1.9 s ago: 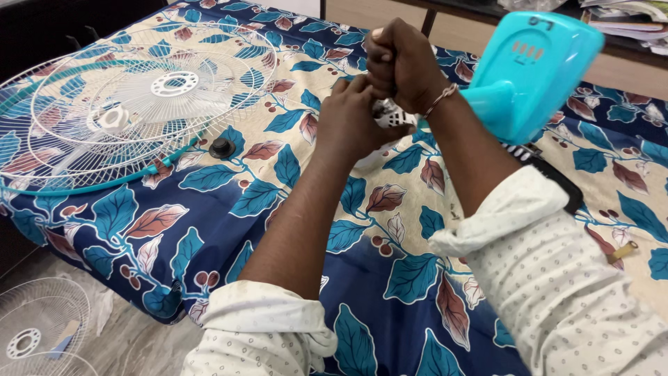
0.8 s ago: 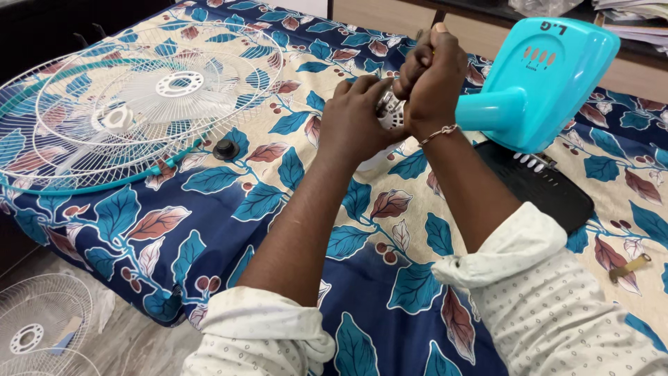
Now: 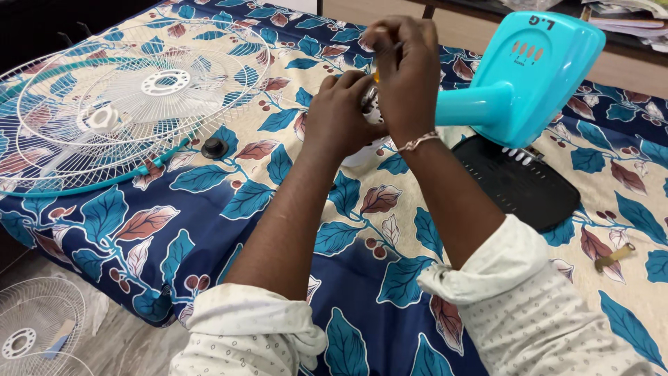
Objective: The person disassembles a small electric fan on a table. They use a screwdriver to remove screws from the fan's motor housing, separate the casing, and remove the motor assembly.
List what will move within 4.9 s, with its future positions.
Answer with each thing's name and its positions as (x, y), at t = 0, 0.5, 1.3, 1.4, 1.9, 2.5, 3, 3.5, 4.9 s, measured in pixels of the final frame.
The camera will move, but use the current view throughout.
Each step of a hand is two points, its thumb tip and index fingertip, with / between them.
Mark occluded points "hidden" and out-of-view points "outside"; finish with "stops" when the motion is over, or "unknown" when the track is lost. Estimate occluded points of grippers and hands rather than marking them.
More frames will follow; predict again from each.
yellow screwdriver: (377, 76) (385, 70) (388, 64) stops
left hand: (390, 128)/(372, 82) (396, 128)/(369, 75) (393, 128)/(365, 76) stops
right hand: (369, 34)/(380, 29) (376, 59)/(389, 43) (374, 56)/(384, 25) (373, 57)/(377, 24) (375, 62)/(382, 28) (379, 52)/(383, 17) (371, 58)/(377, 12) (374, 55)/(391, 23) (378, 57)/(390, 17)

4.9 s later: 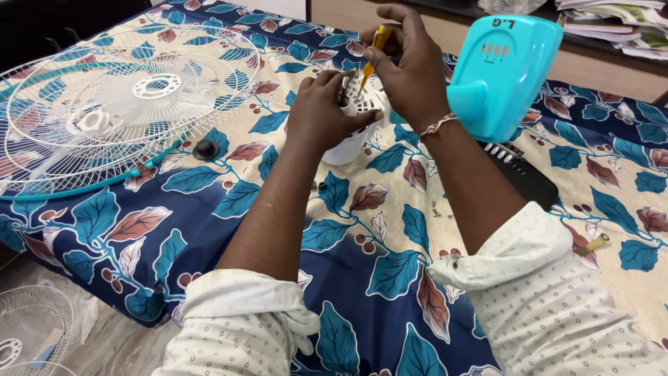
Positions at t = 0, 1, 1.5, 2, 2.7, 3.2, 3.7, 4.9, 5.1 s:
right hand: (364, 53)/(375, 15) (363, 56)/(361, 21) (364, 51)/(364, 17) (354, 54)/(354, 12) (362, 55)/(355, 13) (353, 49)/(356, 18) (359, 49)/(362, 9) (361, 56)/(355, 12) (363, 50)/(363, 8)

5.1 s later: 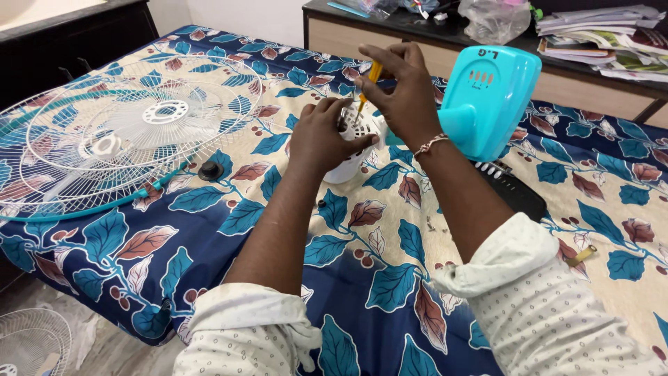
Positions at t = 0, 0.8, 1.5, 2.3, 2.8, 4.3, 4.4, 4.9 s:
yellow screwdriver: (368, 86) (366, 88) (363, 87) (366, 81) (361, 84) (368, 107) (367, 104) hidden
left hand: (376, 143)/(347, 101) (375, 143)/(344, 101) (376, 142)/(346, 102) (371, 142)/(346, 101) (373, 142)/(346, 102) (347, 130)/(348, 123) (346, 119)/(348, 113) (354, 122)/(358, 114)
right hand: (363, 82)/(363, 46) (353, 84)/(360, 54) (350, 89)/(354, 54) (358, 98)/(373, 47) (355, 80)/(361, 47) (363, 111)/(366, 94) (365, 113)/(366, 96) (367, 122)/(366, 100)

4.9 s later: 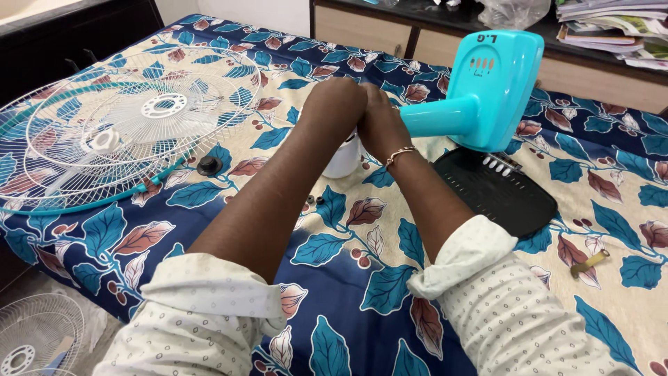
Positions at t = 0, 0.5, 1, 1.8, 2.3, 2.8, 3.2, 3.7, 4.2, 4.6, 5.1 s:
yellow screwdriver: hidden hidden hidden (366, 96) (384, 93) (413, 142) (421, 160) (437, 162) (441, 196) (444, 197) (442, 173)
small metal screw: hidden hidden hidden hidden (363, 118) (390, 148) (406, 167) (412, 168) (434, 207) (433, 214) hidden
left hand: (347, 112)/(350, 102) (349, 117)/(353, 102) (350, 115)/(353, 103) (359, 100)/(353, 88) (357, 126)/(356, 114) (392, 168)/(396, 157) (404, 170)/(403, 163) (404, 169)/(406, 163) (384, 181)/(387, 178) (352, 167)/(354, 177) (353, 171)/(348, 181)
right hand: (360, 110)/(359, 88) (360, 112)/(362, 91) (359, 113)/(360, 92) (361, 102)/(364, 91) (374, 92)/(377, 84) (405, 153)/(400, 142) (410, 168)/(410, 169) (417, 178)/(421, 176) (437, 211)/(433, 203) (441, 214)/(434, 205) (431, 183)/(428, 176)

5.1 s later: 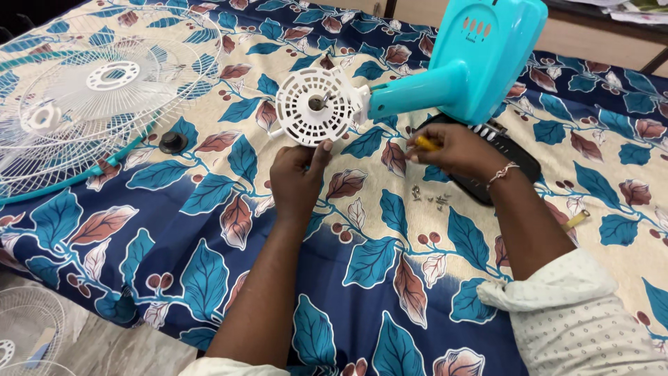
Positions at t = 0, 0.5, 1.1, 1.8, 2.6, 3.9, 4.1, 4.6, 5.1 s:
yellow screwdriver: (426, 144) (381, 94) (374, 96) (361, 135) (348, 188) stops
turquoise fan body with white motor housing: (432, 88) (435, 80) (433, 79) (422, 77) (431, 80) (438, 82) stops
left hand: (330, 145)/(325, 156) (333, 146)/(306, 163) (351, 130)/(292, 61) (327, 110)/(275, 50) (323, 120)/(281, 54) (341, 95)/(314, 40) (339, 95)/(313, 40) (357, 65)/(341, 45) (342, 95)/(332, 59)
right hand: (414, 155)/(411, 147) (370, 99)/(363, 68) (368, 109)/(360, 83) (352, 144)/(352, 136) (335, 120)/(320, 58) (341, 102)/(331, 72) (339, 100)/(332, 75) (345, 100)/(344, 77) (346, 100)/(343, 79)

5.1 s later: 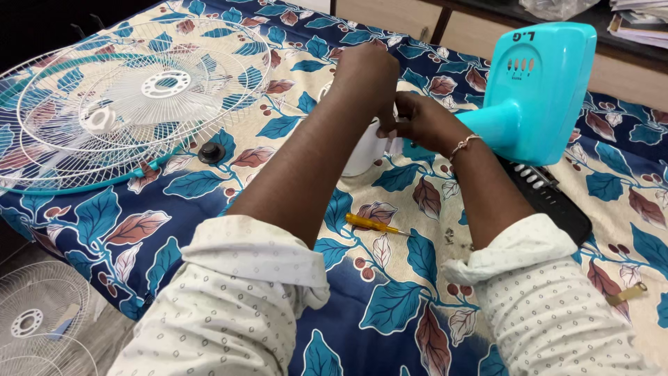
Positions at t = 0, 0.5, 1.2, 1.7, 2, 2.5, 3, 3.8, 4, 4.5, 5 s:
left hand: (379, 127)/(373, 89) (394, 125)/(373, 99) (388, 120)/(367, 93) (381, 123)/(376, 101) (394, 127)/(372, 94) (391, 123)/(371, 93) (389, 130)/(372, 101) (377, 136)/(399, 115) (384, 133)/(390, 109) (368, 141)/(390, 112) (371, 141)/(385, 111)
right hand: (382, 133)/(382, 110) (379, 133)/(386, 111) (377, 133)/(382, 106) (375, 132)/(382, 108) (382, 133)/(385, 107) (378, 135)/(382, 112) (377, 134)/(387, 118) (385, 132)/(395, 120) (388, 132)/(392, 121) stops

